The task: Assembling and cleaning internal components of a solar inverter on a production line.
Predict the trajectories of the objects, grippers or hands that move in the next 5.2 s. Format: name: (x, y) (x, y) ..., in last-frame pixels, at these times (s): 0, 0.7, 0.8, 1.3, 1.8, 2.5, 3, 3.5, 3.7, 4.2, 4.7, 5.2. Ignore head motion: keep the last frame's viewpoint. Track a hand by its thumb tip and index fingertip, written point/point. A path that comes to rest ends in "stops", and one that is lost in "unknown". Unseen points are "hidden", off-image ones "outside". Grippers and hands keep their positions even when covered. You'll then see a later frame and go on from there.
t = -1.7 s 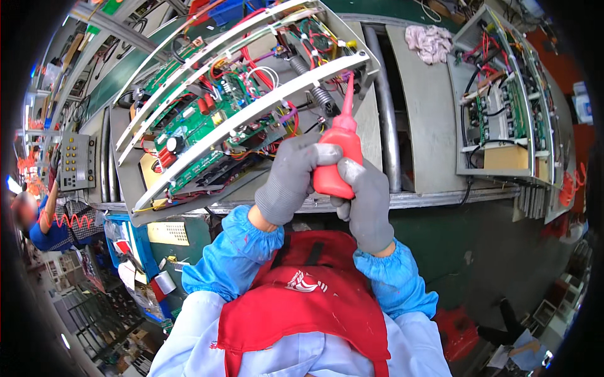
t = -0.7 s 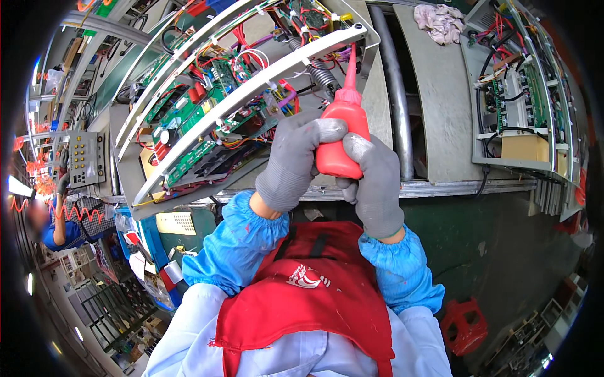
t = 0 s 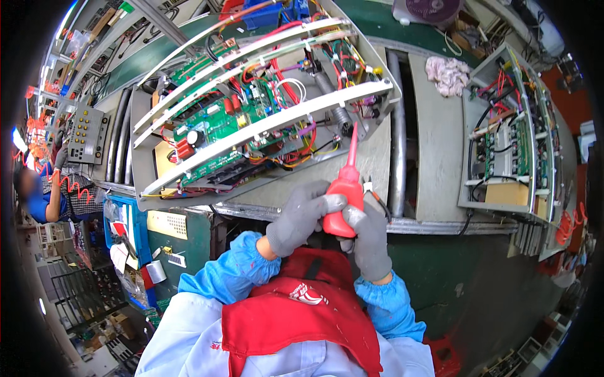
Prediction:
red squeeze bottle with nozzle: (344, 198) (366, 219) (395, 220) (442, 36) (390, 41) (372, 54) (371, 50) (374, 53) (371, 50) (399, 48) (395, 48) (389, 53)
open inverter chassis with circuit boards: (260, 111) (260, 111) (260, 111) (255, 95) (272, 116) (270, 121) (268, 117) (268, 116) (267, 116) (267, 119) (267, 112) (262, 114)
left hand: (342, 198)/(342, 204) (363, 228)/(364, 232) (383, 231)/(384, 225) (218, 150)/(202, 132) (240, 165)/(229, 150) (235, 168)/(229, 158) (236, 168)/(230, 157) (239, 169)/(231, 157) (239, 170)/(231, 157) (240, 169)/(232, 159) (230, 169)/(225, 153) (229, 168)/(224, 153)
right hand: (349, 208)/(338, 213) (364, 239)/(368, 222) (390, 243)/(399, 222) (463, 52)/(455, 14) (404, 45)/(400, 24) (388, 71)/(375, 36) (386, 60)/(376, 36) (389, 64)/(379, 37) (387, 61)/(376, 33) (419, 63)/(411, 28) (411, 67)/(407, 34) (405, 79)/(399, 37)

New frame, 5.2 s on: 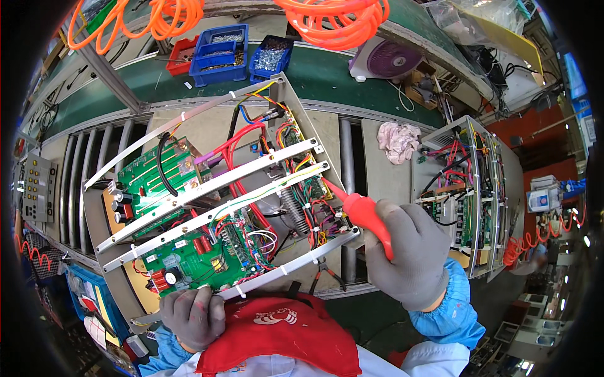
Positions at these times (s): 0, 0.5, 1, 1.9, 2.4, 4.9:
red squeeze bottle with nozzle: (365, 214) (362, 210) (361, 211) (357, 204) (352, 203) (348, 163)
right hand: (375, 239)/(380, 204) (372, 237)/(376, 201) (372, 240)/(374, 203) (369, 228)/(370, 193) (369, 231)/(364, 196) (377, 186)/(357, 149)

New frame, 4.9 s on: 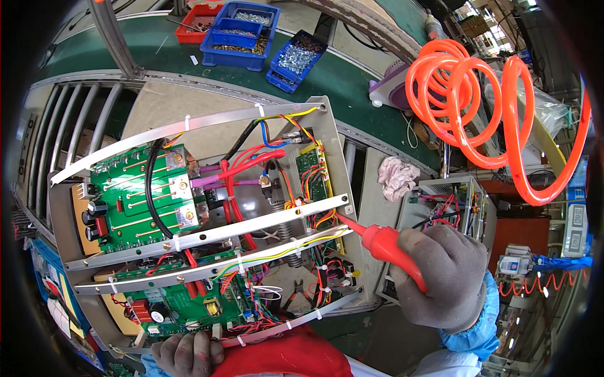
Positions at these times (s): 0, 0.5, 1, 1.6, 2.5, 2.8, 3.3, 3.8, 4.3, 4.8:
red squeeze bottle with nozzle: (387, 245) (386, 242) (378, 250) (376, 250) (377, 248) (385, 249) (391, 212) (378, 207) (377, 211) (394, 194)
right hand: (406, 272)/(405, 239) (407, 267)/(403, 238) (395, 276)/(395, 248) (395, 278)/(394, 248) (397, 279)/(393, 245) (404, 278)/(403, 245) (412, 233)/(410, 199) (398, 229)/(392, 193) (399, 234)/(395, 202) (417, 214)/(411, 179)

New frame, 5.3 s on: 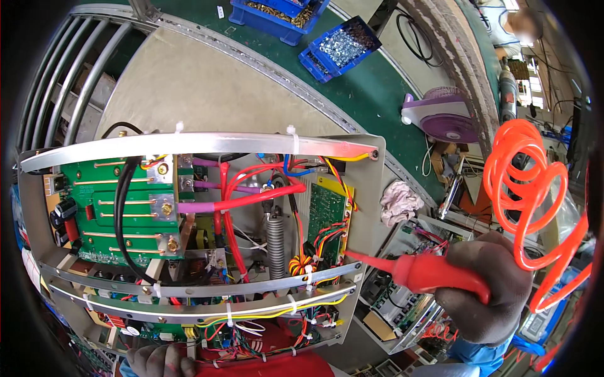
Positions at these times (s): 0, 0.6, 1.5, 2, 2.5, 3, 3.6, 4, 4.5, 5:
red squeeze bottle with nozzle: (430, 273) (423, 257) (424, 261) (421, 278) (418, 275) (419, 272) (415, 268) (422, 265) (410, 261) (411, 268)
open inverter chassis with circuit boards: (203, 259) (220, 255) (203, 256) (192, 247) stops
left hand: (183, 362)/(167, 344) (187, 363)/(173, 344) (181, 355)/(169, 343) (185, 353)/(169, 352) (180, 353)/(168, 343) (188, 352)/(171, 347) (192, 353)/(171, 348) (186, 351)/(171, 349) stops
right hand: (441, 302)/(457, 255) (431, 283)/(446, 235) (437, 289)/(443, 248) (436, 300)/(447, 277) (436, 298)/(444, 274) (436, 296)/(442, 274) (435, 292)/(440, 271) (441, 288)/(447, 266) (426, 285)/(435, 263) (422, 292)/(436, 272)

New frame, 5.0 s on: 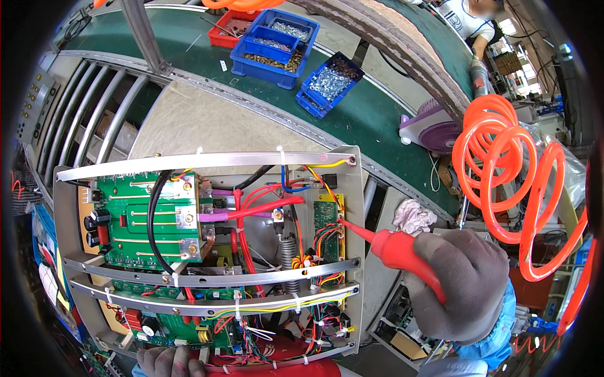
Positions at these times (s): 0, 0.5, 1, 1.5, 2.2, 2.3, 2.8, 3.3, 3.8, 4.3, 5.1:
red squeeze bottle with nozzle: (400, 253) (405, 245) (406, 243) (424, 237) (412, 237) (412, 238) (403, 247) (417, 240) (425, 212) (422, 197) (433, 210)
open inverter chassis with circuit boards: (212, 266) (208, 261) (199, 251) (207, 265) (210, 267) (210, 267) (210, 267) (212, 265) (210, 258) (210, 259) (206, 264)
left hand: (197, 362)/(186, 358) (199, 359)/(186, 348) (197, 349)/(186, 342) (191, 355)/(180, 346) (193, 359)/(181, 348) (193, 359)/(181, 349) (195, 361)/(183, 351) (197, 360)/(185, 349) (201, 363)/(186, 351) (205, 366)/(187, 351) (205, 362)/(187, 348)
right hand: (420, 278)/(424, 250) (426, 266)/(425, 237) (421, 264)/(426, 232) (435, 257)/(440, 221) (428, 259)/(427, 227) (428, 257)/(427, 223) (417, 272)/(423, 241) (430, 266)/(441, 230) (440, 230)/(440, 198) (439, 213)/(438, 179) (455, 228)/(453, 187)

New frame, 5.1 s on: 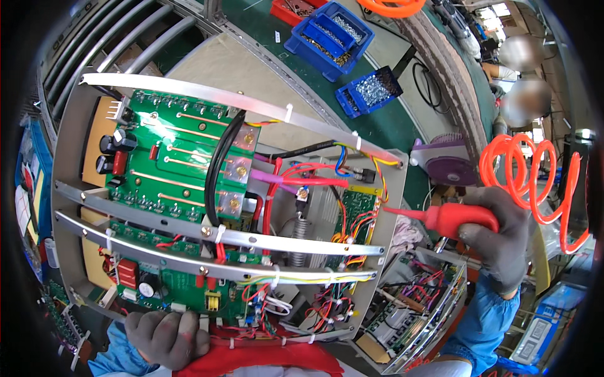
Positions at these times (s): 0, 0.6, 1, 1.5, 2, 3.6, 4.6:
red squeeze bottle with nozzle: (455, 220) (394, 350) (334, 327) (322, 311) (323, 311) outside (332, 366)
open inverter chassis with circuit boards: (226, 224) (216, 245) (216, 263) (217, 260) (213, 262) (226, 328) (295, 230)
left hand: (204, 333)/(183, 315) (197, 304)/(189, 301) (191, 300)/(186, 297) (192, 300)/(187, 296) (194, 303)/(188, 297) (167, 332)/(163, 331) (275, 105)/(292, 52)
right hand: (469, 236)/(472, 207) (400, 368)/(417, 338) (338, 338)/(356, 326) (329, 317)/(344, 308) (327, 316)/(345, 308) outside (328, 370)/(344, 369)

